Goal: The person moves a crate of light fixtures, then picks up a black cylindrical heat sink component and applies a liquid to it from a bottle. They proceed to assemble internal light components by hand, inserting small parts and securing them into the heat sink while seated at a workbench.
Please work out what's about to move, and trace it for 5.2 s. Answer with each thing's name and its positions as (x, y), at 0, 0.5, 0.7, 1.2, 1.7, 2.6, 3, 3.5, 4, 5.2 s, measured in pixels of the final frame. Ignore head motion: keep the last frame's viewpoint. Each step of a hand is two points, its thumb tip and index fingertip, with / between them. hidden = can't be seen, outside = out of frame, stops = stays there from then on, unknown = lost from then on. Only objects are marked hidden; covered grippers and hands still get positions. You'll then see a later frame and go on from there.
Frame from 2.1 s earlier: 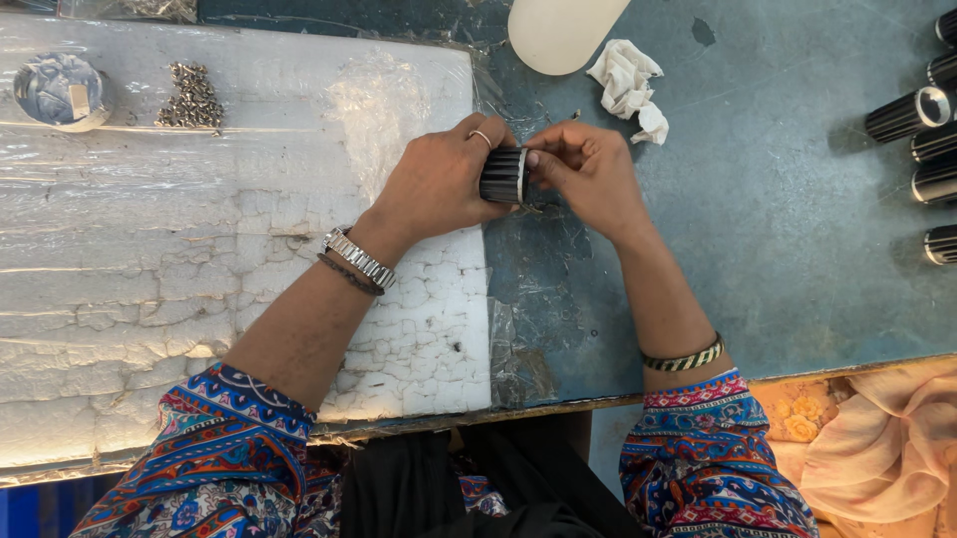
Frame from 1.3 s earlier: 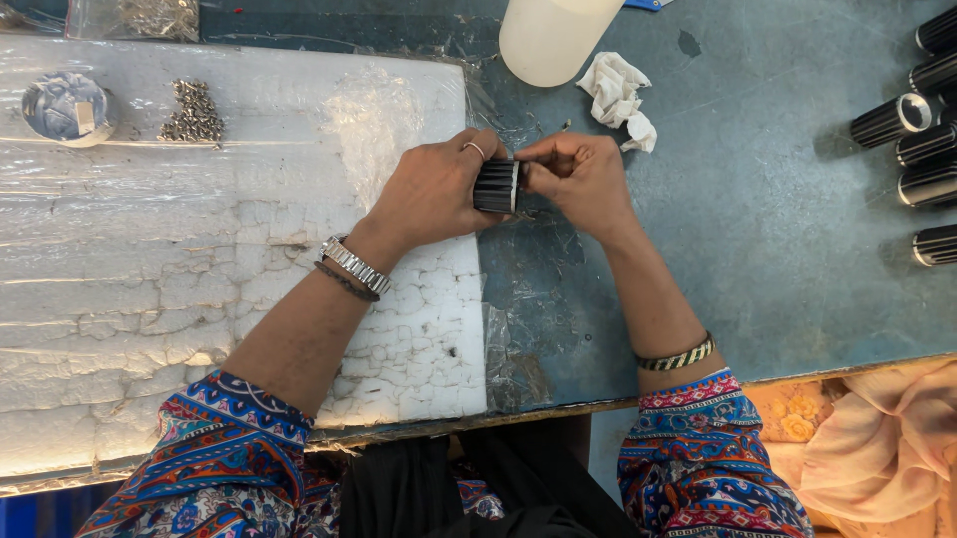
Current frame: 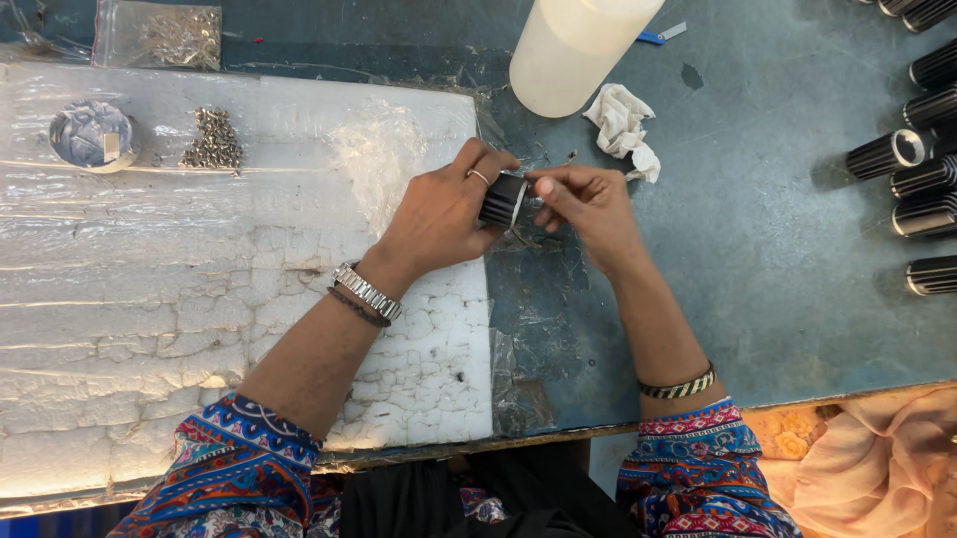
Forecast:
black finned cylindrical heat sink: (502, 200) (505, 206) (505, 205) (503, 206) (476, 170) (480, 175) (482, 175) (484, 180) (479, 182) (481, 188)
left hand: (497, 226)/(508, 166) (496, 216)/(503, 173) (496, 217)/(505, 174) (497, 228)/(505, 177) (492, 197)/(474, 140) (497, 202)/(475, 146) (497, 209)/(482, 151) (491, 209)/(486, 149) (475, 210)/(491, 152) (493, 232)/(498, 159)
right hand: (545, 183)/(532, 177) (541, 180)/(536, 191) (543, 175)/(540, 197) (540, 181)/(543, 211) (597, 146)/(585, 180) (569, 158)/(573, 132) (540, 189)/(542, 148) (535, 202)/(535, 185) (522, 210)/(504, 185) (507, 202)/(519, 198)

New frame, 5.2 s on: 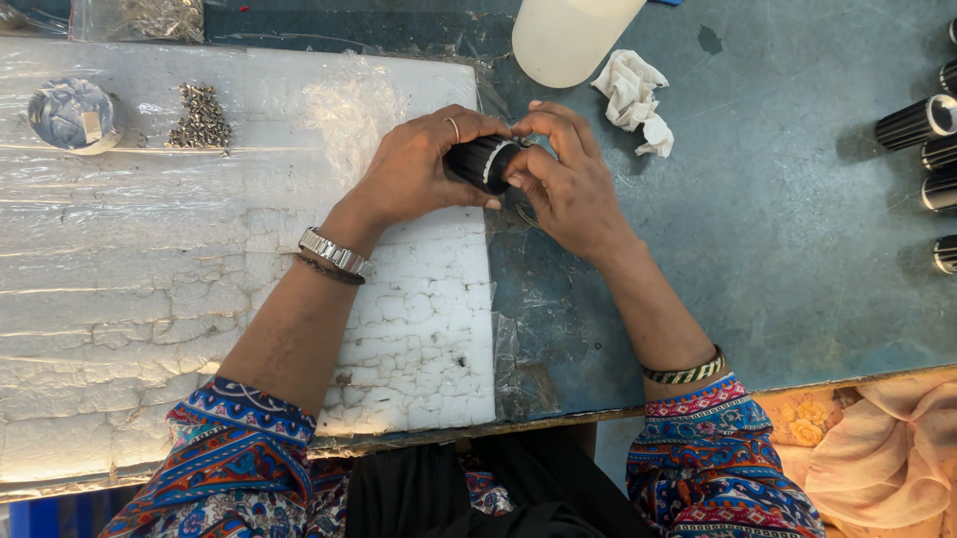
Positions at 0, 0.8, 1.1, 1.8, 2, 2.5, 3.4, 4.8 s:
black finned cylindrical heat sink: (481, 163) (480, 155) (485, 160) (476, 146) (486, 157) (494, 165) (487, 166) (461, 124)
left hand: (494, 210)/(500, 131) (493, 200)/(501, 121) (493, 200)/(502, 127) (486, 185)/(484, 115) (495, 190)/(491, 122) (492, 184)/(496, 132) (494, 168)/(482, 132) (476, 133)/(444, 83)
right hand: (508, 178)/(522, 174) (509, 188)/(502, 168) (510, 184)/(515, 176) (528, 191)/(513, 166) (506, 196)/(501, 164) (505, 196)/(502, 182) (497, 206)/(497, 184) (511, 195)/(507, 175)

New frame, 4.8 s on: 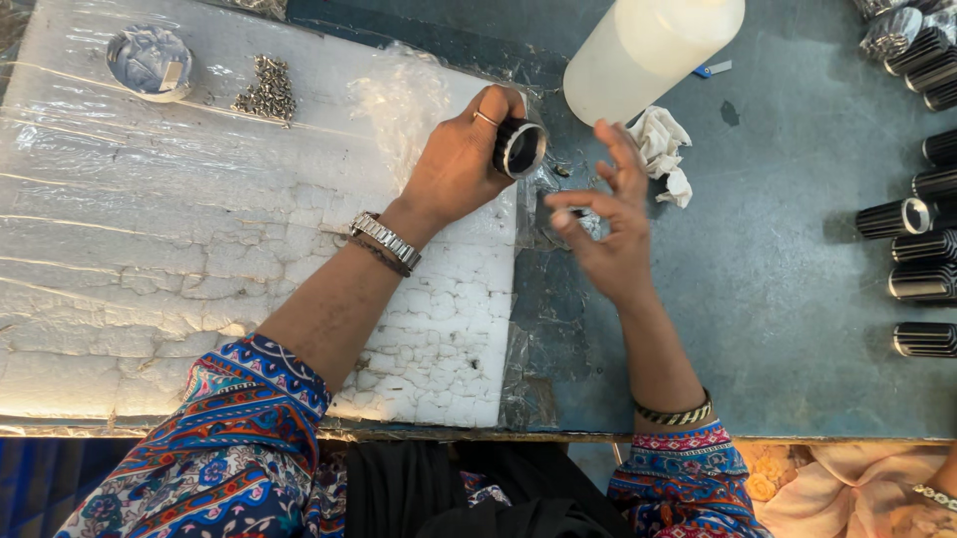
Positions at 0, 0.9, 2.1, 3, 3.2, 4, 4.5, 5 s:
black finned cylindrical heat sink: (517, 148) (522, 151) (530, 148) (523, 128) (527, 128) (524, 139) stops
left hand: (528, 159)/(512, 110) (539, 183)/(519, 115) (541, 176)/(520, 122) (546, 153)/(516, 114) (548, 152)/(519, 113) (544, 161)/(518, 122) stops
right hand: (553, 217)/(552, 199) (564, 204)/(574, 195) (567, 192)/(565, 177) (587, 198)/(591, 176) (578, 203)/(581, 166) (579, 204)/(567, 186) (566, 189)/(585, 199) (584, 176)/(564, 174)

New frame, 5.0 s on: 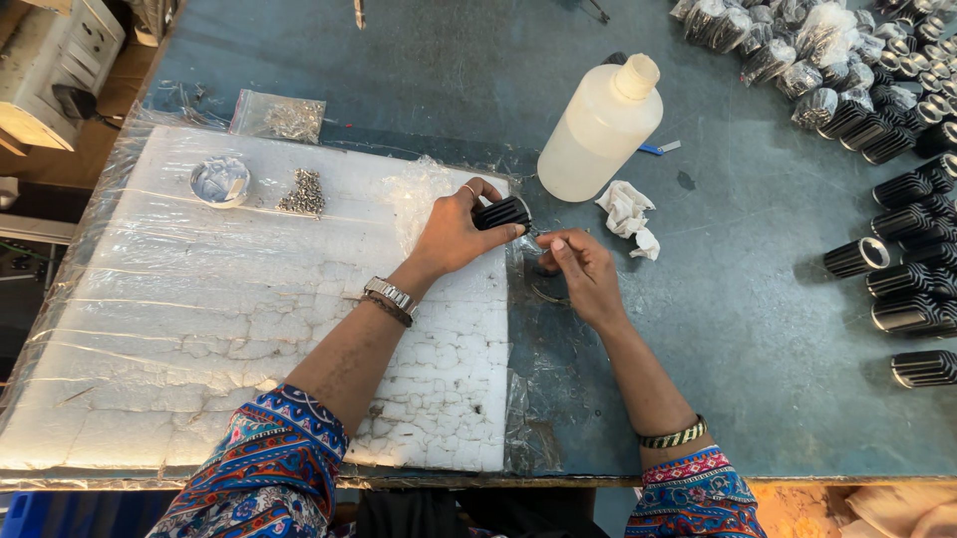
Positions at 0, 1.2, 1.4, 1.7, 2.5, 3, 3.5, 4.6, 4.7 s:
right hand: (556, 241)/(541, 243) (567, 255)/(553, 246) (567, 257)/(553, 246) (565, 261)/(554, 246) (559, 247)/(554, 247) (582, 232)/(557, 254) (556, 241)/(554, 223) (546, 246)/(544, 230) (547, 246)/(544, 230)

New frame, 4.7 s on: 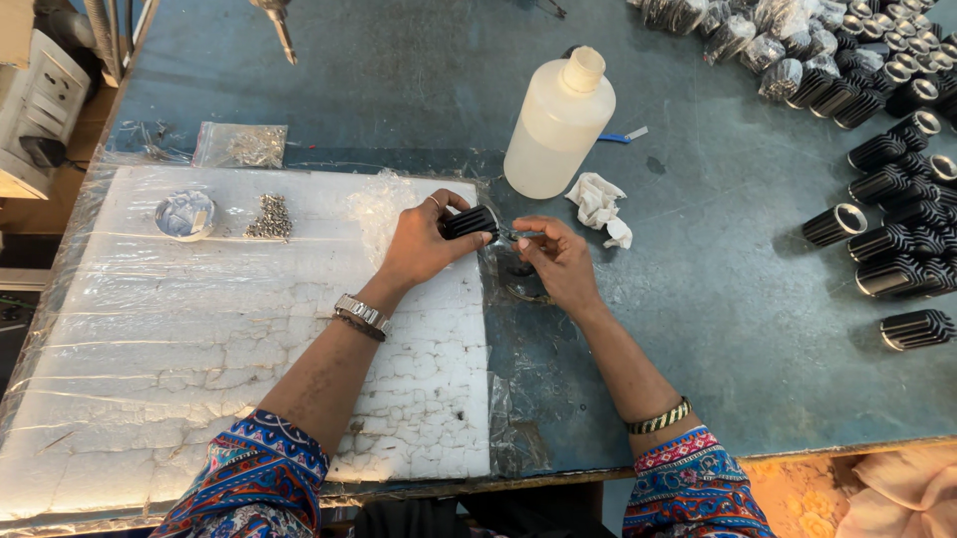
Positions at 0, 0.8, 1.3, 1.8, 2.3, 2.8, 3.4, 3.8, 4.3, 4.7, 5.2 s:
right hand: (522, 243)/(518, 227) (605, 200)/(587, 196) (542, 247)/(565, 200) (568, 239)/(533, 233) (559, 241)/(522, 235) (549, 240)/(521, 235) (544, 241)/(519, 239) (538, 244)/(516, 241) (533, 245)/(511, 242) stops

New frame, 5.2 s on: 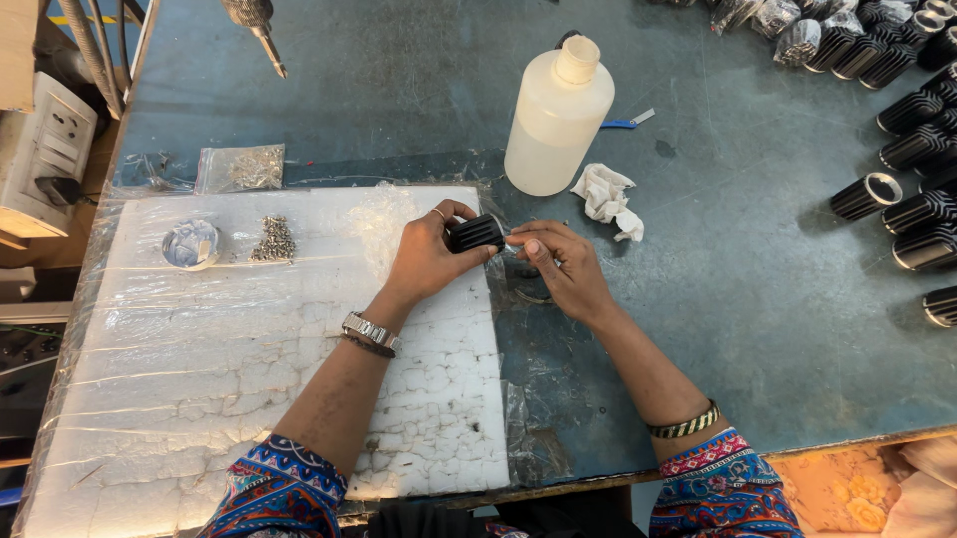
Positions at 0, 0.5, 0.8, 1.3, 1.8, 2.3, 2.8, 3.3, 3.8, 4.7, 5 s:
right hand: (528, 243)/(508, 239) (526, 243)/(508, 241) (522, 248)/(506, 243) (522, 249)/(505, 243) (522, 248)/(506, 241) (522, 248)/(505, 241) (518, 248)/(505, 242) (520, 249)/(505, 242) (519, 252)/(507, 244) (536, 262)/(516, 256) (543, 253)/(522, 261)

